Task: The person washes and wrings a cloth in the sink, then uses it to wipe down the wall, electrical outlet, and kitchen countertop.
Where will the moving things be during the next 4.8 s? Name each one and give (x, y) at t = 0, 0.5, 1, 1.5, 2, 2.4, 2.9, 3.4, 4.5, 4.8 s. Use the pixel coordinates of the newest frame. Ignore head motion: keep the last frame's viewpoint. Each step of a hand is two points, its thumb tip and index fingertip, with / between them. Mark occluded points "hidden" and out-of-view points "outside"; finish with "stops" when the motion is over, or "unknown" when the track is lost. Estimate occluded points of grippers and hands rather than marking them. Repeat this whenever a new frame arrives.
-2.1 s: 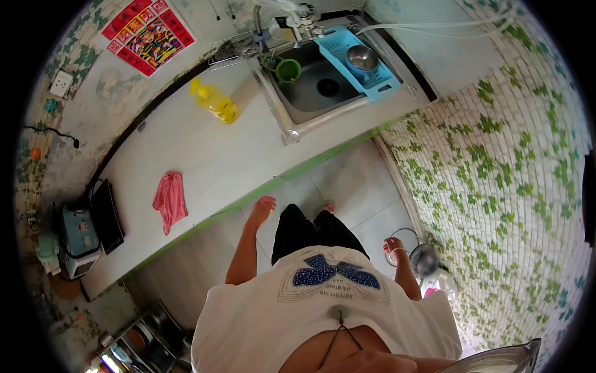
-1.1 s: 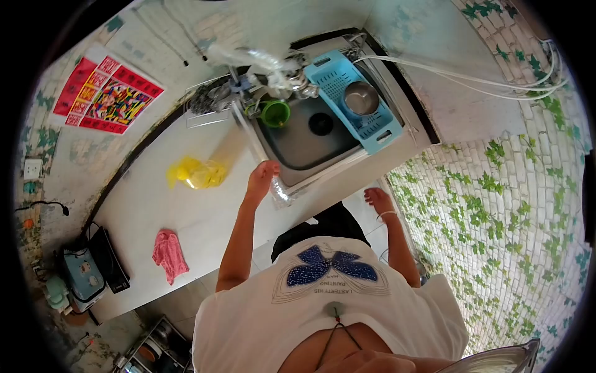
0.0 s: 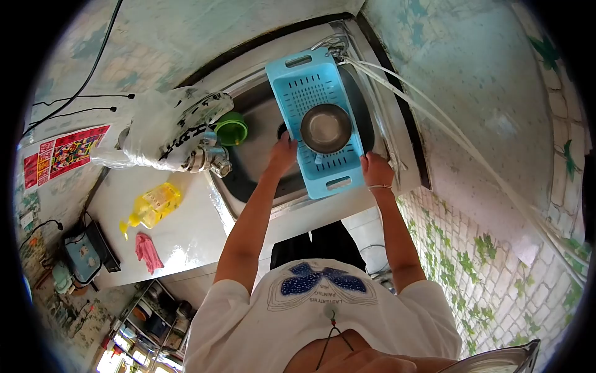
blue mug with steel interior: (326, 130) (326, 130) (327, 128) (291, 144) (209, 192) (161, 200) (130, 176) (128, 185) hidden hidden
light blue drain basket: (317, 123) (319, 122) (316, 122) (312, 135) stops
left hand: (295, 141)/(292, 138) (298, 141)/(293, 137) (298, 154)/(297, 145) (274, 176)/(277, 170) (212, 227)/(217, 222) (176, 232)/(180, 226) (186, 247)/(188, 242) (198, 275)/(200, 271) (375, 311)/(372, 310) (375, 316)/(368, 312)
right hand: (361, 157)/(369, 160) (366, 153)/(374, 155) (324, 162)/(324, 160) (318, 156)/(324, 161) (243, 199)/(244, 199) (190, 196)/(195, 196) (153, 173)/(158, 171) (209, 219)/(215, 225) (314, 323)/(315, 319) (311, 320)/(312, 316)

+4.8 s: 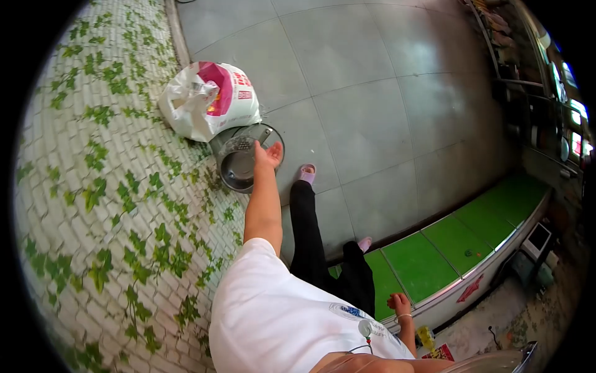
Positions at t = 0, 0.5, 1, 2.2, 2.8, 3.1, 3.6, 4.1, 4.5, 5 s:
steel saucepan with long handle: (241, 168) (241, 171) (340, 181) (439, 337) (446, 334) (444, 341) hidden hidden hidden hidden
left hand: (253, 138)/(270, 141) (263, 144)/(268, 146) (340, 223)/(333, 220) (423, 309)/(419, 306) (317, 278)/(317, 280) (284, 254)/(284, 254) (276, 246)/(279, 245) (292, 242)/(295, 237) (282, 243)/(287, 242) (207, 156)/(209, 156)
right hand: (395, 294)/(391, 295) (395, 285)/(391, 285) (400, 296)/(398, 295) (416, 334)/(414, 330) (446, 325)/(446, 325) (428, 274)/(432, 268) (441, 208)/(438, 207) (424, 106)/(421, 110) (344, 102)/(346, 103) (207, 69)/(193, 69)

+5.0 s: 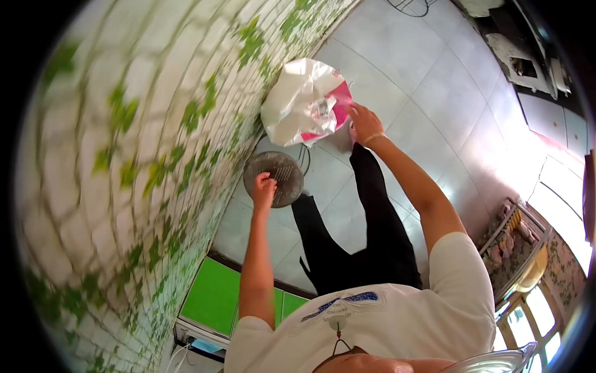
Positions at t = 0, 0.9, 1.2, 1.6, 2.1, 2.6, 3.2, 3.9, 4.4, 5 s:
white and pink flour sack: (306, 103) (303, 103) (307, 106) (323, 118) (329, 120) (331, 117) (329, 119) (342, 153) (304, 237) (265, 191)
left hand: (273, 179)/(271, 175) (299, 126)/(294, 123) (309, 123)/(306, 126) (339, 141)/(333, 141) (351, 145)/(347, 147) (346, 147)/(341, 149) (343, 149)/(341, 146) (360, 190)/(359, 187) (320, 319)/(319, 316) (273, 256)/(264, 256)
right hand: (353, 124)/(347, 107) (322, 90)/(325, 88) (325, 88)/(324, 85) (359, 107)/(361, 107) (336, 117)/(327, 106) (339, 96)/(338, 98) (337, 110)/(339, 103) (342, 138)/(341, 136) (297, 280)/(303, 253) (274, 174)/(269, 168)

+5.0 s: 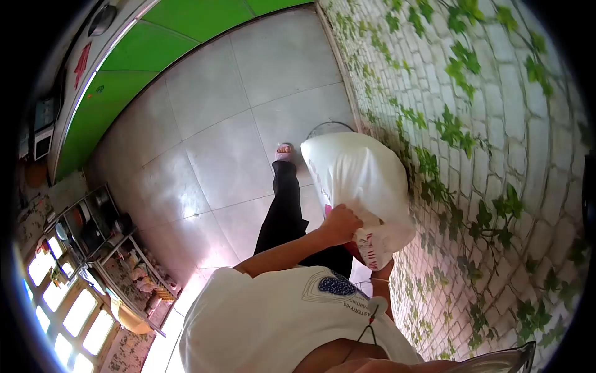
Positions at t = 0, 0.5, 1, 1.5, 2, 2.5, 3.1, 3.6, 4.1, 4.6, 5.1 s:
left hand: (351, 233)/(356, 227) (219, 170)/(218, 163) (205, 238)/(205, 234) (176, 214)/(177, 210) (133, 127)/(136, 123) (124, 45)/(128, 43) unknown
right hand: (378, 249)/(380, 240) (393, 244)/(394, 240) (370, 261)/(369, 260) (329, 246)/(328, 249) (249, 121)/(248, 143) outside unknown

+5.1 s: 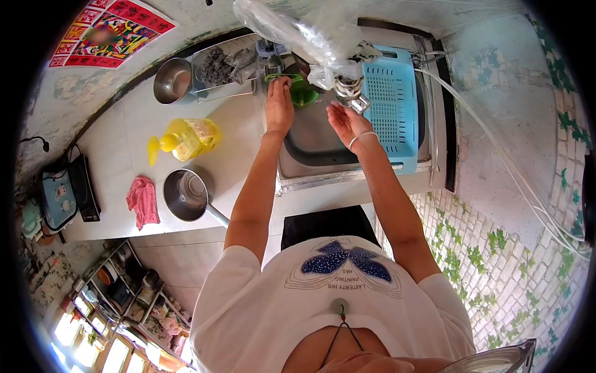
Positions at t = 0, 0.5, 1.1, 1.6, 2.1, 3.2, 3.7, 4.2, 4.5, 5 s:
pink cloth: (143, 200) (143, 200) (143, 200) (143, 200) (143, 200) (143, 200) (160, 212) (234, 212) (239, 150) (280, 158)
left hand: (286, 86)/(288, 79) (336, 112)/(336, 108) (325, 89)/(339, 97) (341, 100)/(350, 106) (354, 107)/(352, 93) (153, 215)/(139, 213) (202, 224)/(190, 218) (257, 211)/(246, 199) (266, 143)/(256, 128) (303, 167)/(307, 160)
right hand: (343, 105)/(333, 105) (342, 93)/(331, 95) (321, 118)/(321, 103) (333, 97)/(338, 87) (349, 88)/(340, 85) (352, 163)/(349, 162) (310, 178)/(310, 177) (357, 175)/(357, 175) (376, 188)/(375, 188) (376, 191)/(374, 188)

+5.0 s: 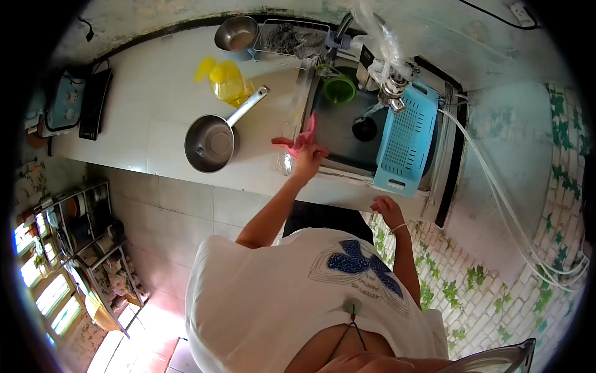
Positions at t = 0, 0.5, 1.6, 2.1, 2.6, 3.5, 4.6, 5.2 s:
pink cloth: (300, 141) (338, 167) (377, 135) (370, 127) (372, 129) (373, 151) (369, 119) (369, 127)
left hand: (320, 154)/(326, 150) (331, 160)/(335, 150) (365, 115)/(367, 110) (375, 108)/(370, 104) (350, 179)/(350, 178) (342, 125)/(341, 124) (361, 114)/(357, 110) (376, 111)/(372, 109)
right hand: (377, 199)/(375, 197) (348, 165)/(350, 154) (393, 136)/(394, 130) (375, 118)/(379, 107) (374, 129)/(377, 132) (380, 158)/(381, 161) (389, 113)/(390, 110) (382, 124)/(372, 122)

